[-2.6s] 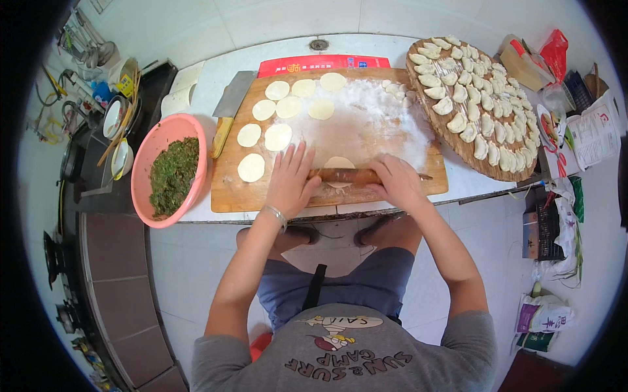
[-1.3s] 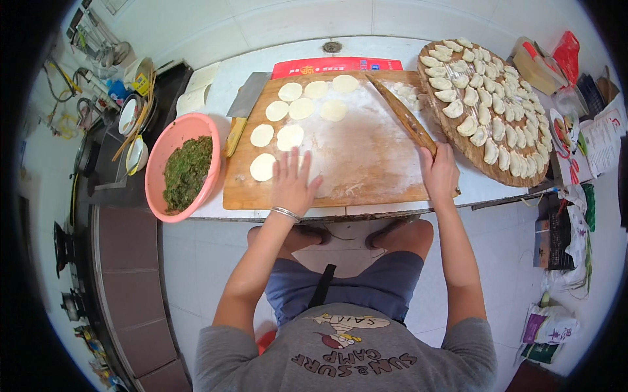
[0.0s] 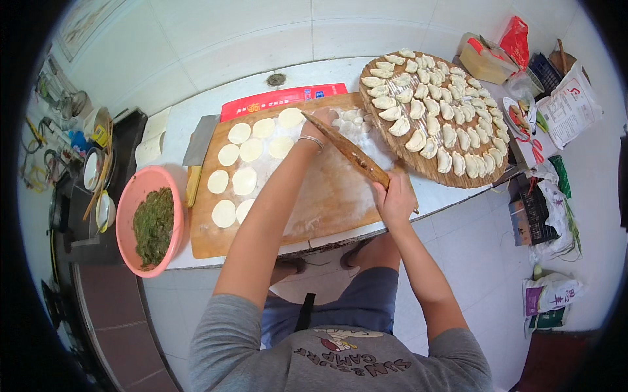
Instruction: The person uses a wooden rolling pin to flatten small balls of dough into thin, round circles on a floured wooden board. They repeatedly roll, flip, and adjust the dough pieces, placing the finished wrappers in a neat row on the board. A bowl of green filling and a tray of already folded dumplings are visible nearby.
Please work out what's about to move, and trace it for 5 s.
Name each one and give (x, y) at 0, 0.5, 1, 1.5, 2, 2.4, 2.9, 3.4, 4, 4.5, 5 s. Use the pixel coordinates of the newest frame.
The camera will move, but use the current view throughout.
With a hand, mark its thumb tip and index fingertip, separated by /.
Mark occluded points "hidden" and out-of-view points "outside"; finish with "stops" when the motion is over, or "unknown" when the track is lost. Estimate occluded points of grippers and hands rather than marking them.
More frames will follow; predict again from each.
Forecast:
wooden rolling pin: (357, 157) (353, 154) (348, 153) (343, 153) (342, 153) (343, 152) (342, 154) (342, 153) (327, 189) (316, 213) (316, 205)
round dough wrapper: (248, 212) (248, 212) (248, 212) (248, 212) (248, 212) (248, 212) (256, 209) (291, 171) stops
left hand: (337, 128)/(335, 120) (308, 207)/(304, 194) (308, 203)/(301, 192) (315, 216)/(316, 201) (341, 190)/(320, 165) (306, 194)/(294, 172) (266, 221)/(246, 197) (307, 189)/(295, 160) (304, 226)/(288, 193) (288, 230)/(271, 201) (286, 220)/(266, 194)

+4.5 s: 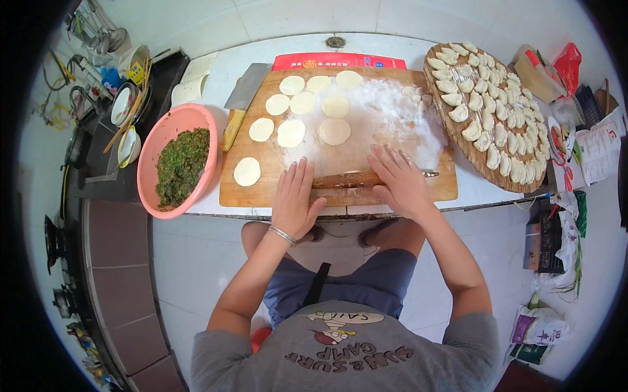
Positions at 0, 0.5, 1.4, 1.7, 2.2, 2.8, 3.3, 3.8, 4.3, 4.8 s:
wooden rolling pin: (355, 179) (357, 171) (364, 161) (360, 178) (361, 168) (390, 126) (372, 148) (359, 179) (357, 153) (371, 142)
piece of dumpling dough: (352, 174) (352, 174) (352, 174) (352, 174) (352, 174) (362, 177) (355, 181) (355, 181) (366, 166) (373, 166)
left hand: (322, 192)/(310, 159) (323, 181)/(307, 151) (326, 158)/(317, 130) (326, 179)/(318, 148) (324, 172)/(316, 142) (356, 169)/(353, 165) (325, 173)/(318, 162) (325, 174)/(320, 145) (336, 164)/(329, 140) (357, 166)/(356, 162)
right hand: (374, 180)/(372, 150) (383, 181)/(385, 164) (381, 160)/(383, 136) (381, 174)/(377, 145) (384, 178)/(385, 160) (415, 155)/(422, 150) (400, 168)/(408, 157) (381, 183)/(383, 152) (390, 175)/(392, 168) (397, 170)/(405, 162)

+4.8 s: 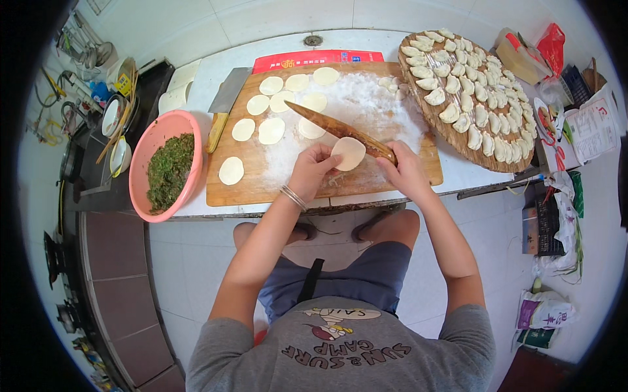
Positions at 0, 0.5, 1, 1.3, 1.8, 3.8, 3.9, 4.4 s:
wooden rolling pin: (349, 133) (363, 122) (342, 170) (336, 162) (334, 175) (349, 148) (334, 168) (330, 167)
piece of dumpling dough: (347, 154) (335, 167) (314, 168) stops
left hand: (338, 158)/(337, 154) (349, 183)/(339, 151) (305, 190)/(294, 155) (304, 180)/(291, 146) (303, 202)/(292, 168) (299, 174)/(281, 141) (298, 185)/(279, 154) (298, 188)/(281, 159)
right hand: (377, 159)/(385, 151) (389, 148)/(399, 135) (367, 177)/(370, 159) (359, 164)/(354, 134) (359, 184)/(350, 152) (380, 161)/(383, 146) (362, 165)/(359, 151) (358, 170)/(349, 147)

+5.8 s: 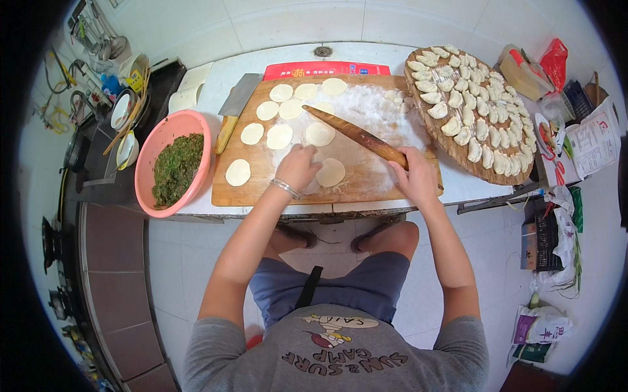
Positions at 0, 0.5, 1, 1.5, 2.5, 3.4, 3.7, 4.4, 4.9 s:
wooden rolling pin: (365, 139) (358, 139) (332, 161) (338, 164) (373, 121) stops
piece of dumpling dough: (330, 172) (334, 174) (330, 175) (330, 175) (343, 165) (331, 173) (331, 173) (329, 174) (337, 176)
left hand: (321, 167)/(318, 155) (344, 193)/(340, 162) (298, 162)/(284, 140) (306, 169)/(292, 141) (335, 158)/(330, 154) (326, 200)/(323, 166) (324, 200)/(324, 164) (323, 203)/(329, 175) (337, 175)/(343, 168)
right hand: (390, 163)/(399, 153) (385, 162)/(393, 150) (349, 159)/(352, 140) (365, 175)/(366, 157) (390, 148)/(402, 139) unknown

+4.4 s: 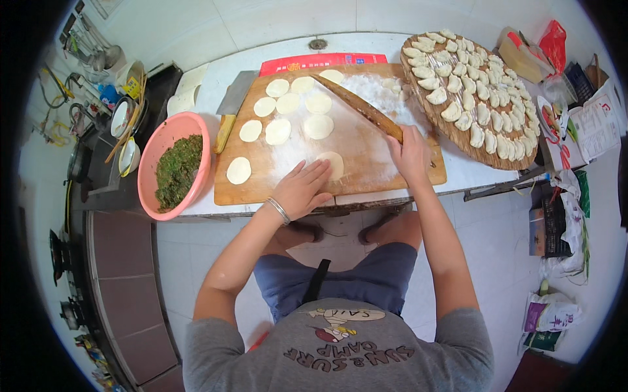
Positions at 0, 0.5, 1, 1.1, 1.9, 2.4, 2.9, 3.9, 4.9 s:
wooden rolling pin: (369, 112) (369, 111) (369, 112) (370, 111) (368, 111) (368, 108) (367, 108) (371, 110) (386, 105)
piece of dumpling dough: (330, 166) (338, 167) (336, 164) (332, 162) (275, 163) (278, 161) (272, 159) (259, 157) (263, 156)
left hand: (326, 195)/(330, 166) (338, 167)/(344, 159) (338, 164)/(335, 158) (331, 161)/(327, 156) (279, 164)/(269, 151) (292, 170)/(274, 148) (302, 156)/(279, 135) (302, 144)/(279, 123) (380, 96)/(388, 79)
right hand: (389, 138)/(401, 128) (390, 138)/(401, 128) (391, 138)/(401, 128) (391, 138)/(402, 128) (392, 137)/(401, 127) (392, 137)/(402, 127) (392, 137)/(402, 127) (390, 138)/(402, 128) (401, 135)/(416, 126)

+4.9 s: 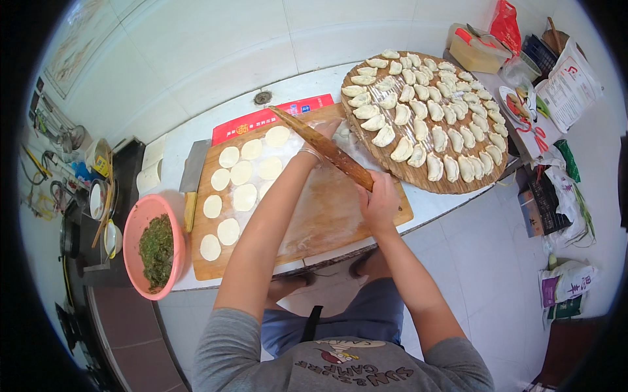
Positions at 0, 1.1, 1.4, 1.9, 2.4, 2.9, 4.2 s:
left hand: (334, 140)/(339, 120) (298, 229)/(296, 214) (305, 230)/(301, 218) (305, 235)/(303, 223) (306, 229)/(300, 219) (305, 229)/(297, 219) (310, 225)/(303, 222)

